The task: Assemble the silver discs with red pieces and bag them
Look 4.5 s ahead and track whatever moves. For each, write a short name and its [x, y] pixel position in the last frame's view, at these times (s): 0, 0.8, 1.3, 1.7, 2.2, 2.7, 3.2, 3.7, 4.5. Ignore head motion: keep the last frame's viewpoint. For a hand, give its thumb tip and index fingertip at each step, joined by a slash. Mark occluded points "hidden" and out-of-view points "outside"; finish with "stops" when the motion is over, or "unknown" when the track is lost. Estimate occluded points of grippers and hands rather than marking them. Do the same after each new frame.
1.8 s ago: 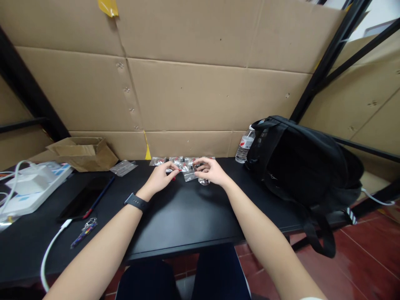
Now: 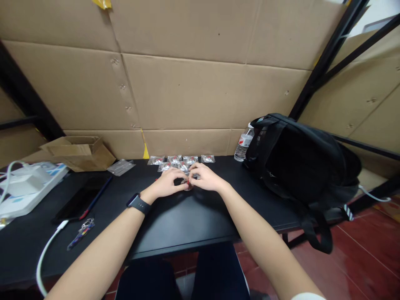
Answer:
silver disc: [201, 179] [201, 179] [201, 179] [202, 179] [202, 177] [196, 167] [184, 168] stops
left hand: [187, 182]/[188, 181] [170, 179]/[170, 183] [175, 170]/[177, 171] [177, 169]/[178, 171] [182, 169]/[183, 171] [184, 170]/[185, 172] [182, 168]/[184, 169] stops
right hand: [189, 179]/[189, 180] [225, 238]/[217, 232] [201, 285]/[186, 274] [201, 185]/[202, 176] [204, 182]/[201, 175] [193, 176]/[191, 164] [184, 177]/[184, 162] stops

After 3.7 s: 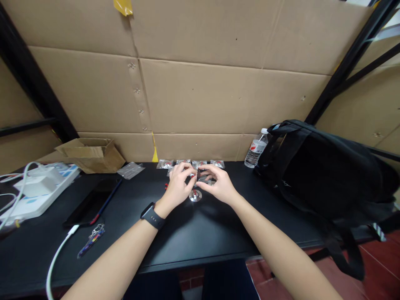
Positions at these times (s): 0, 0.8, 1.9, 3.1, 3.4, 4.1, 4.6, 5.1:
silver disc: [195, 196] [195, 196] [195, 196] [204, 191] [202, 174] [203, 174] [215, 168] [215, 175]
silver disc: [198, 174] [197, 175] [196, 179] [194, 176] [196, 174] [199, 174] [214, 168] [214, 175]
small red piece: [195, 194] [195, 194] [195, 194] [205, 189] [203, 173] [205, 172] [217, 167] [218, 174]
left hand: [195, 176]/[197, 176] [194, 176]/[197, 175] [195, 172]/[199, 175] [192, 179]/[191, 183] [195, 174]/[195, 177] [197, 175]/[197, 173] [201, 196]/[202, 187] [201, 200]/[206, 190]
right hand: [198, 184]/[198, 169] [198, 183]/[199, 171] [202, 178]/[201, 180] [209, 190]/[208, 192] [204, 174]/[204, 174] [207, 170]/[204, 164] [211, 174]/[210, 162] [213, 181]/[208, 170]

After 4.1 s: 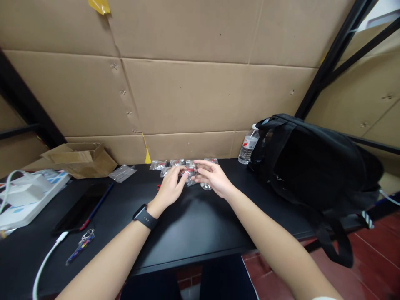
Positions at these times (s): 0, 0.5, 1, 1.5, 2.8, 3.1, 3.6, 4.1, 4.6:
silver disc: [194, 172] [207, 166] [208, 173] [206, 176] [201, 194] [193, 193] [193, 184] stops
silver disc: [189, 173] [205, 166] [206, 173] [203, 176] [198, 194] [190, 193] [191, 184] [188, 185] [189, 182]
small red piece: [196, 171] [208, 165] [210, 172] [208, 175] [201, 194] [196, 191] hidden hidden hidden
small clear plastic bag: [192, 181] [192, 181] [195, 183] [193, 182] [189, 188] [187, 188] [191, 191] [191, 193] [191, 182]
left hand: [188, 175]/[189, 172] [194, 195]/[195, 186] [194, 199]/[199, 189] [192, 200]/[195, 189] [184, 211]/[196, 206] [183, 212]/[197, 208] [182, 215]/[196, 209] [180, 196]/[186, 190] [185, 187]/[184, 189]
right hand: [197, 169]/[194, 162] [202, 172]/[201, 161] [205, 179]/[200, 169] [205, 183]/[200, 173] [201, 205]/[203, 198] [198, 201]/[194, 195] [195, 188]/[193, 182] [200, 183]/[194, 182] [201, 183]/[200, 185]

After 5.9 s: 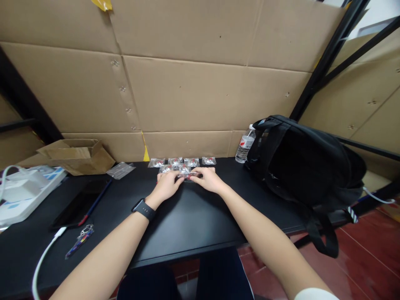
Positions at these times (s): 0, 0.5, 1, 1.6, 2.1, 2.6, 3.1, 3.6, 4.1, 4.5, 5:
silver disc: [188, 175] [206, 164] [202, 167] stops
silver disc: [187, 175] [205, 164] [201, 168] stops
silver disc: hidden [204, 182] [204, 182] [202, 180] [199, 177] [197, 177] [197, 176] [193, 175] stops
small red piece: [171, 179] [171, 179] [171, 179] [179, 176] [185, 179] [187, 177] [185, 175] [189, 176] [190, 177] [189, 176] [188, 175]
small clear plastic bag: [188, 175] [205, 164] [202, 168] stops
left hand: [183, 177]/[183, 178] [179, 176]/[182, 174] [166, 179]/[169, 175] [180, 175]/[179, 177] [185, 179]/[189, 176] [185, 179]/[190, 178] [186, 176]/[188, 170] [189, 176]/[190, 176] [191, 177]/[192, 178] [190, 176]/[191, 176] [188, 175]/[189, 176]
right hand: [191, 179]/[190, 176] [210, 166]/[209, 165] [210, 169]/[208, 167] [205, 186]/[199, 176] [200, 185]/[195, 175] [201, 185]/[194, 176] [200, 185]/[193, 175] [197, 184]/[191, 170] [195, 184]/[190, 170] [193, 184]/[189, 170] [190, 182]/[191, 172]

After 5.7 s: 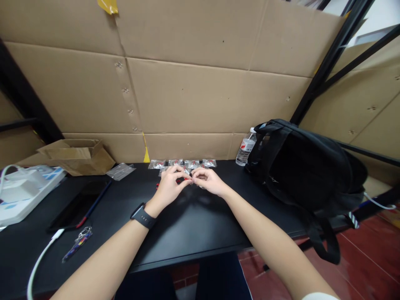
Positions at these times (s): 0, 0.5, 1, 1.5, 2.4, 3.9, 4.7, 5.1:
silver disc: [192, 178] [192, 181] [192, 188] [193, 191] stops
small red piece: [191, 179] [194, 180] [193, 185] [195, 188] stops
left hand: [191, 179]/[191, 180] [191, 187]/[193, 179] [191, 185]/[192, 185] [186, 187]/[188, 187] [186, 190]/[190, 190] [167, 191]/[170, 178] [160, 188]/[164, 186] [165, 190]/[166, 191]
right hand: [192, 181]/[194, 182] [194, 181]/[196, 183] [194, 183]/[195, 185] [198, 186]/[199, 187] [199, 191]/[196, 192] [196, 188]/[195, 189] [198, 187]/[197, 188] [205, 178]/[203, 174]

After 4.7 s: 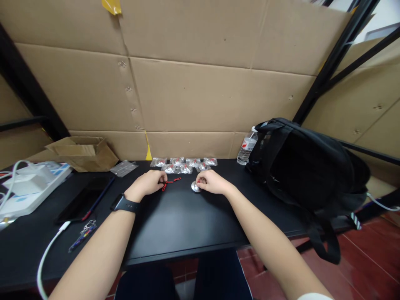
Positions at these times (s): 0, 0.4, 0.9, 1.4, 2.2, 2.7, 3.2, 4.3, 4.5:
silver disc: [196, 187] [196, 188] [196, 188] [196, 188] [196, 188] [196, 188] [195, 191] [191, 175] [191, 175]
silver disc: hidden [204, 183] [203, 181] [192, 170] [190, 173] [190, 179] [187, 193] [187, 174] [189, 174]
small red piece: [198, 183] [196, 185] [196, 185] [196, 185] [196, 185] [196, 186] [196, 187] [192, 174] [192, 174]
small red piece: [177, 179] [177, 179] [177, 180] [187, 172] [189, 173] [191, 179] [186, 188] [187, 174] [188, 174]
left hand: [161, 185]/[166, 183] [166, 187]/[167, 188] [175, 180]/[173, 182] [188, 173]/[188, 173] [189, 173]/[190, 173] [191, 182]/[192, 182] [187, 190]/[188, 193] [189, 173]/[188, 170] [189, 174]/[189, 171]
right hand: [198, 186]/[197, 186] [206, 177]/[203, 173] [206, 185]/[201, 174] [192, 177]/[193, 166] [192, 173]/[193, 174] [193, 179]/[193, 181] [198, 189]/[195, 191] [193, 172]/[194, 173] [192, 174]/[190, 169]

